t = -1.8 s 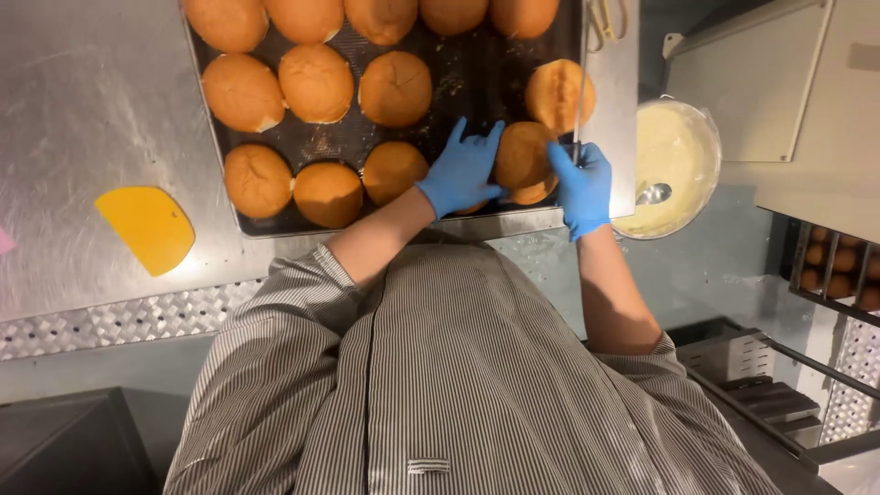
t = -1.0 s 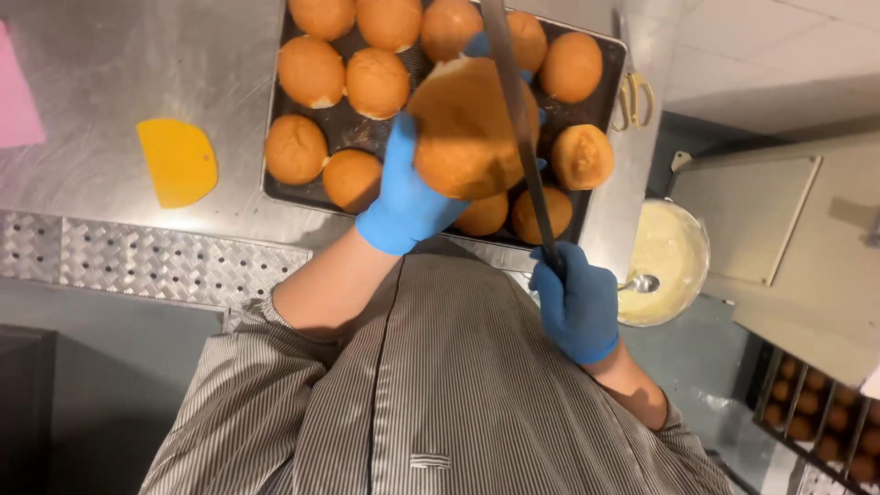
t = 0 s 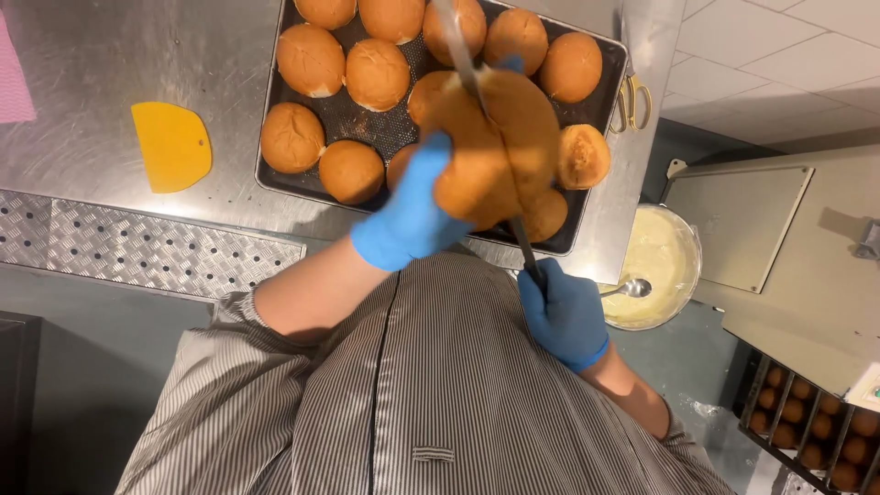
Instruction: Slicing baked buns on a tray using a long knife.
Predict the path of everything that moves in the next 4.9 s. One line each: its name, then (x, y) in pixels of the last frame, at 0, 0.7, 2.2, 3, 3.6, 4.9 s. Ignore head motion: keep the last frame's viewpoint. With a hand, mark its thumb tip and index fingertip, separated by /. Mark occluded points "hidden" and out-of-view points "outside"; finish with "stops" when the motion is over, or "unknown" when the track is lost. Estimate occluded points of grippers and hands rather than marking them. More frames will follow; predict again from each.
long serrated knife: (496, 144) (506, 151) (500, 137) (554, 140) (546, 139) (543, 133)
round golden bun: (492, 146) (481, 131) (499, 150) (508, 132) (539, 151) (549, 134)
left hand: (443, 137)/(493, 125) (411, 95)/(498, 84) (443, 121)/(514, 98) (461, 101)/(512, 69) (487, 126)/(538, 102) (516, 144)/(539, 118)
right hand: (523, 273)/(530, 270) (546, 266)/(551, 263) (538, 267)/(545, 267) (554, 263)/(551, 257) (547, 260)/(553, 255) (546, 248)/(553, 248)

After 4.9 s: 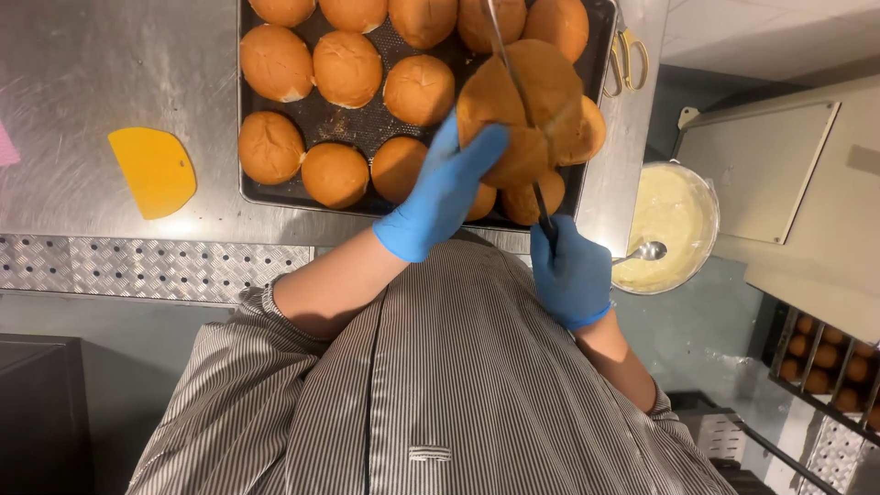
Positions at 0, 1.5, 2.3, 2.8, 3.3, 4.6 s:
long serrated knife: (523, 110) (519, 111) (488, 125) (483, 126) (524, 140) (489, 135)
round golden bun: (520, 113) hidden (491, 97) stops
golden bun with rough top: (584, 131) (467, 108) (486, 154) (477, 144) (461, 134) (488, 147)
left hand: (487, 127)/(512, 96) (409, 96)/(482, 82) (437, 148)/(477, 132) (420, 151)/(477, 109) (394, 118)/(465, 92) (430, 131)/(492, 101)
right hand: (536, 230)/(544, 229) (546, 230)/(539, 222) (517, 259)/(525, 252) (520, 253)/(524, 252) (556, 272)/(558, 264) (528, 256)/(537, 254)

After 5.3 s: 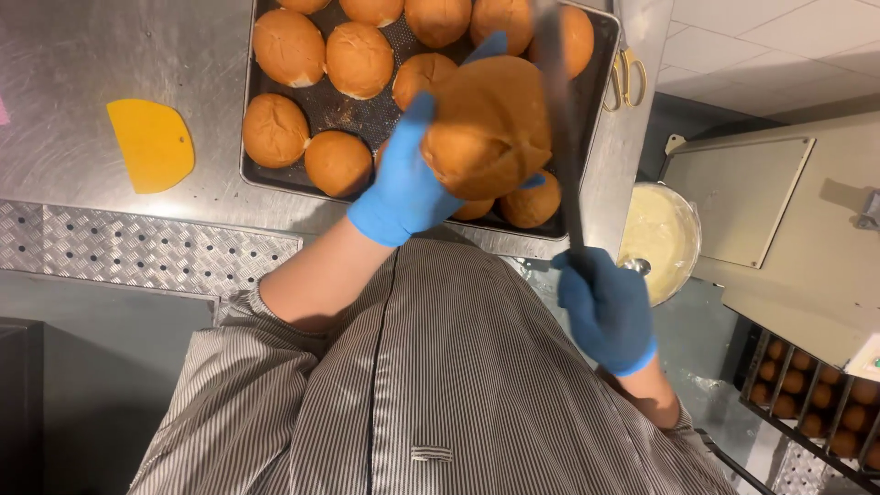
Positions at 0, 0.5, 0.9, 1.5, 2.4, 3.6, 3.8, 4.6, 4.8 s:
long serrated knife: (561, 138) (535, 132) (525, 130) (573, 127) (648, 133) (338, 107) (393, 126) (482, 160) (466, 158)
golden bun with rough top: (487, 127) (521, 118) (520, 116) (561, 108) (542, 137) stops
golden bun with creased top: (275, 131) (275, 131) (275, 131) (275, 131) (275, 131) (255, 199) (299, 180) (476, 179) (452, 151)
left hand: (427, 100)/(496, 66) (456, 122)/(490, 136) (453, 98)/(506, 97) (532, 88)/(531, 58) (304, 149)/(253, 122) (188, 210)/(247, 163) (228, 179)/(296, 129) (422, 171)/(461, 161) (408, 155)/(456, 145)
right hand: (574, 273)/(563, 262) (541, 269)/(544, 267) (538, 276)/(542, 270) (575, 238)/(581, 242) (606, 228)/(599, 228) (358, 179)/(355, 180) (422, 225)/(419, 221) (500, 279)/(508, 275) (504, 284)/(510, 279)

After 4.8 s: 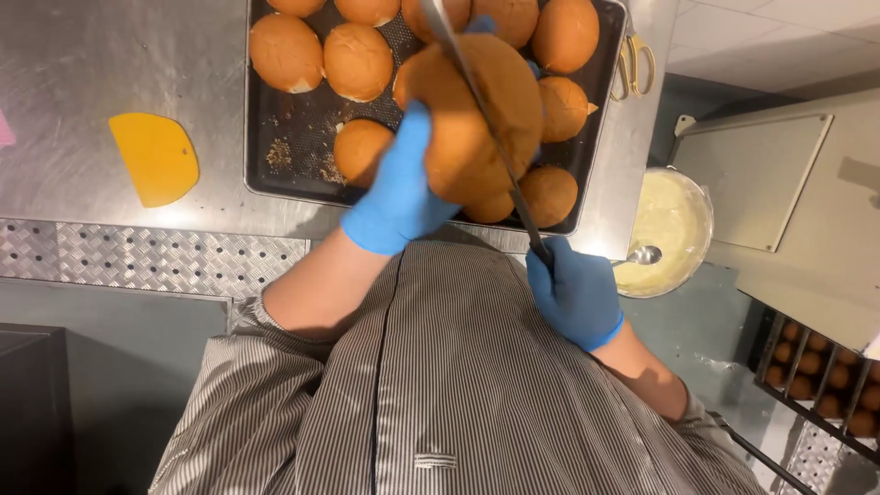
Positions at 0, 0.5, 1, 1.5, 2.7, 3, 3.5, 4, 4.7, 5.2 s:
long serrated knife: (490, 127) (490, 125) (509, 133) (503, 128) (579, 132) (516, 129) (507, 130) (476, 127) (475, 115) (542, 103)
golden bun with creased top: (474, 120) (492, 150) (452, 122) (489, 141) (450, 138) (485, 142) (499, 141) (465, 127) (321, 81) (314, 106)
left hand: (432, 123)/(480, 111) (423, 143)/(489, 130) (379, 83)/(465, 72) (428, 126)/(490, 104) (381, 127)/(457, 86) (432, 129)/(481, 91) (442, 132)/(491, 125) (403, 112)/(459, 104) (310, 100)/(307, 89) (329, 129)/(304, 92)
right hand: (531, 256)/(537, 251) (529, 259)/(530, 257) (556, 268)/(560, 265) (541, 253)/(552, 256) (577, 272)/(574, 262) (535, 256)/(542, 250) (533, 257)/(539, 250) (515, 259)/(525, 256) (521, 217)/(531, 220) (559, 207)/(559, 214)

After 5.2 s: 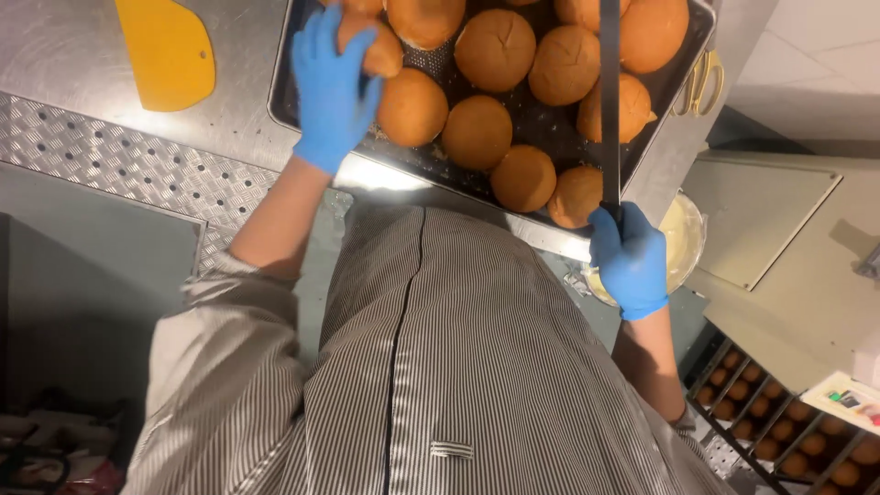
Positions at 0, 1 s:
long serrated knife: (609, 103) (680, 104)
golden bun with creased top: (363, 48) (342, 106)
round golden bun: (411, 107) (559, 184)
left hand: (372, 78)/(356, 30) (524, 228)/(579, 118)
right hand: (599, 215)/(595, 222) (619, 181)/(604, 170)

